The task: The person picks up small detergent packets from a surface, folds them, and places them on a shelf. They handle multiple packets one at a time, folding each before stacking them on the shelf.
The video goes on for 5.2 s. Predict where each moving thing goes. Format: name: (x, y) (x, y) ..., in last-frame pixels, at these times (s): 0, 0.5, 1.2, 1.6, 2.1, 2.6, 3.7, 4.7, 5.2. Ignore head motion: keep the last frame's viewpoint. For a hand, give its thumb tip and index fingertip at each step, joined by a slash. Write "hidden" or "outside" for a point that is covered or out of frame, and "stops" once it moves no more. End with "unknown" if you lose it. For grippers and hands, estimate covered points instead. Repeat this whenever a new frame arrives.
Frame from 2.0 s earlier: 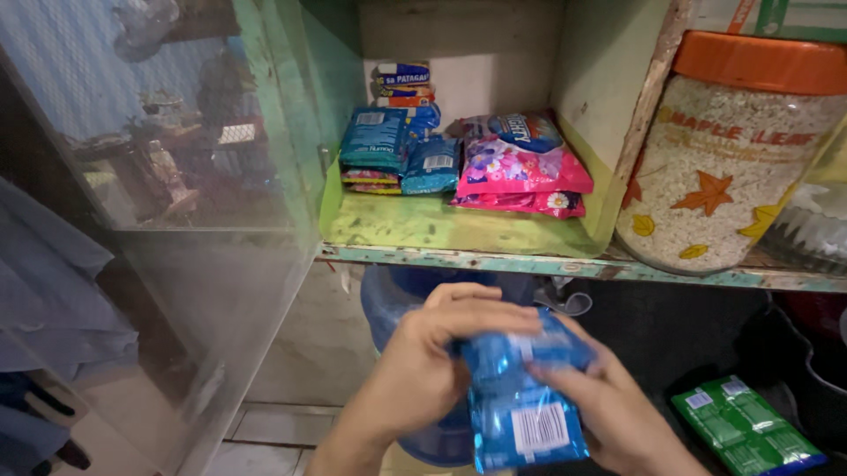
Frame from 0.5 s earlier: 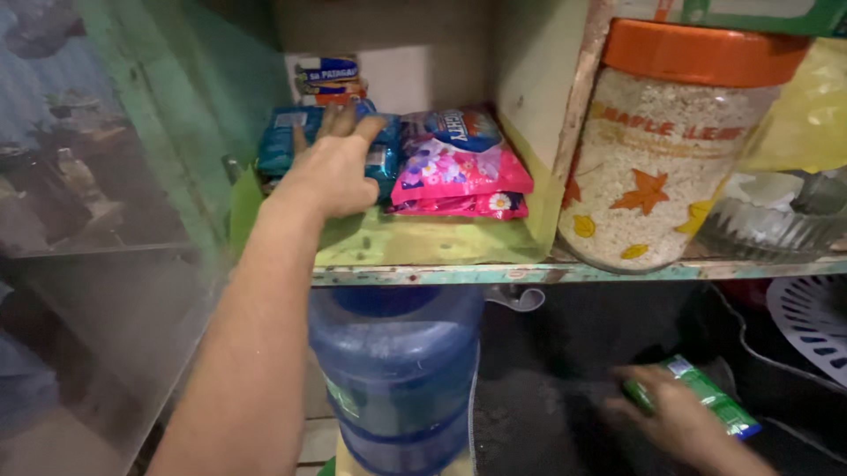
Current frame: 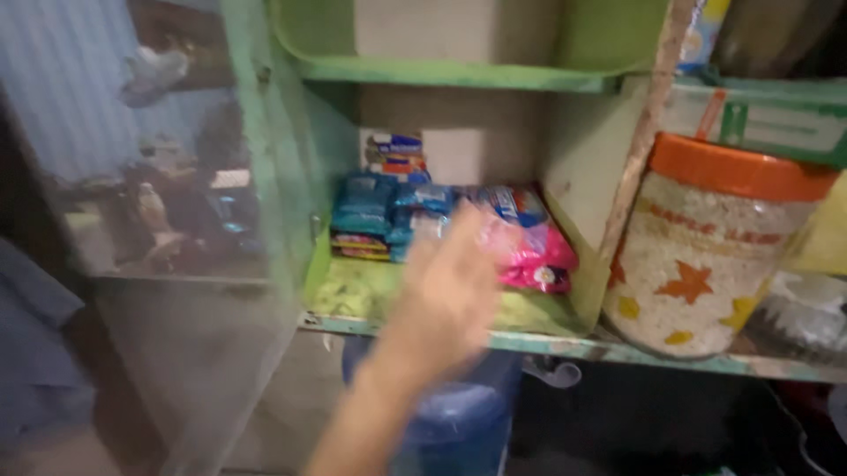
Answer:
shiny blue sachet strip: (421, 209) (421, 209) (421, 209) (421, 209) (421, 209) (421, 209) (421, 209) (421, 209) (394, 220)
green sachet strip: outside outside (621, 465) (635, 437) (480, 197) outside (342, 55) stops
pink floral detergent bag: (523, 227) (523, 227) (523, 227) (523, 227) (523, 227) (523, 227) (476, 230) (471, 239) (503, 230)
left hand: (491, 283)/(511, 237) outside (613, 474)/(614, 464) (612, 459)/(603, 449) (466, 224)/(471, 192) (389, 221)/(387, 209) (446, 284)/(431, 249) (426, 414)/(436, 380) (380, 452)/(385, 434)

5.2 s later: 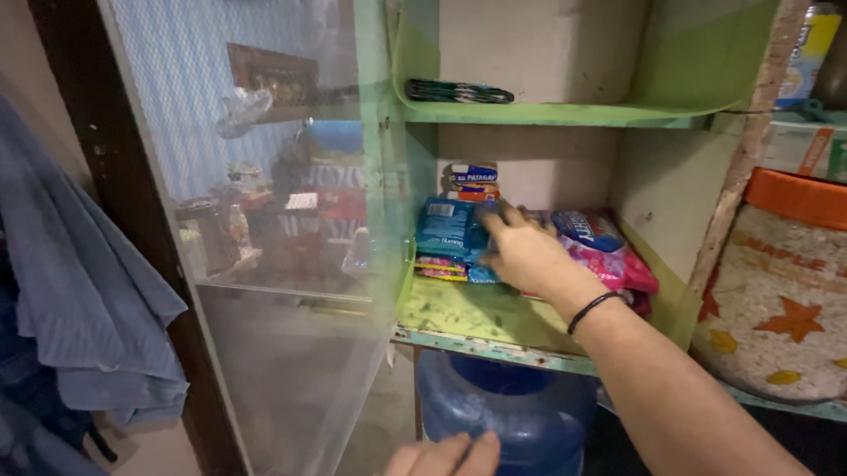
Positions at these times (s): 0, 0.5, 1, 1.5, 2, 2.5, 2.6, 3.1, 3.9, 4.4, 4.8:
shiny blue sachet strip: (483, 238) (493, 233) (503, 227) (508, 224) (509, 230) (507, 216) (507, 215) (496, 233) (496, 233) (488, 237) (485, 238)
pink floral detergent bag: (596, 250) (596, 250) (580, 247) (579, 246) (577, 248) (591, 242) (590, 242) (582, 250) (561, 256) (602, 235) (602, 235)
left hand: (480, 459)/(488, 441) (494, 410)/(494, 381) (554, 267)/(560, 250) (523, 265)/(527, 252) (508, 256)/(515, 227) (530, 253)/(518, 224) (530, 252)/(519, 223) (542, 298)/(537, 281) (534, 300)/(528, 268) (488, 282)/(491, 271) (456, 272)/(458, 271)
right hand: (486, 261)/(478, 214) (474, 265)/(459, 215) (618, 282)/(612, 260) (601, 272)/(592, 252) (597, 274)/(584, 249) (598, 275)/(587, 244) (598, 275)/(588, 243) (579, 242)/(584, 230) (562, 219)/(568, 218) (503, 269)/(496, 216) (507, 284)/(495, 214)

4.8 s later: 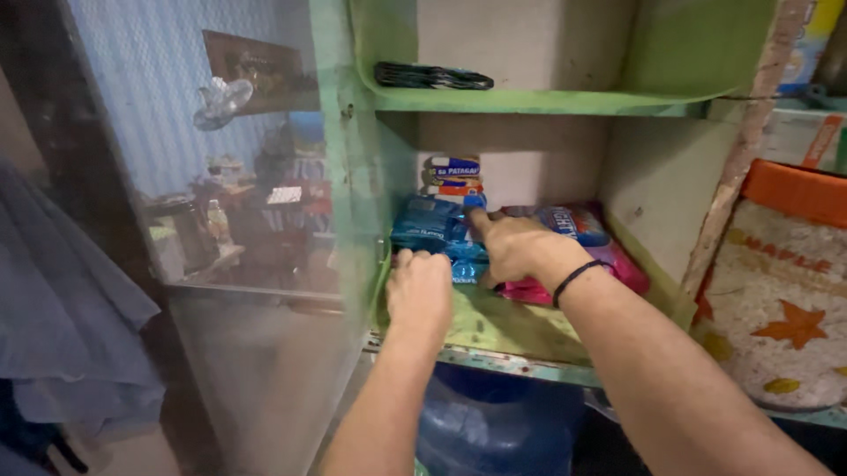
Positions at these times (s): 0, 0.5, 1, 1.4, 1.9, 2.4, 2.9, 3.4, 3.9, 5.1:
pink floral detergent bag: (582, 245) (582, 245) (582, 245) (582, 245) (582, 245) (582, 245) (582, 245) (559, 271) (574, 256) (552, 259)
left hand: (435, 274)/(438, 274) (448, 261)/(460, 243) (451, 250)/(460, 231) (426, 281)/(427, 239) (452, 288)/(435, 253) (442, 282)/(424, 262) (438, 280)/(425, 255) (476, 273)/(461, 261) (510, 266)/(512, 261) (511, 283)/(514, 275)
right hand: (489, 288)/(477, 213) (484, 285)/(479, 214) (487, 217)/(476, 197) (442, 187)/(457, 195) (428, 214)/(444, 218) (429, 216)/(441, 214) (430, 189)/(451, 189) (532, 243)/(552, 225) (604, 275)/(608, 267) (601, 293)/(600, 280)

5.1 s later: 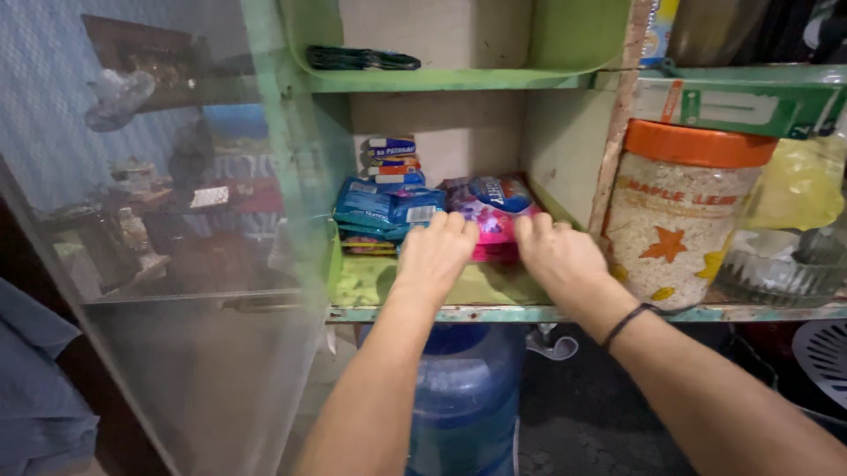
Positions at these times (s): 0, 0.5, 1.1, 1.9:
pink floral detergent bag: (492, 212) (495, 212) (511, 206) (494, 219)
left hand: (461, 242)/(463, 235) (464, 258)/(473, 251) (467, 253)/(466, 255) (431, 248)/(438, 216)
right hand: (535, 240)/(533, 229) (532, 260)/(530, 258) (547, 266)/(538, 247) (525, 272)/(510, 224)

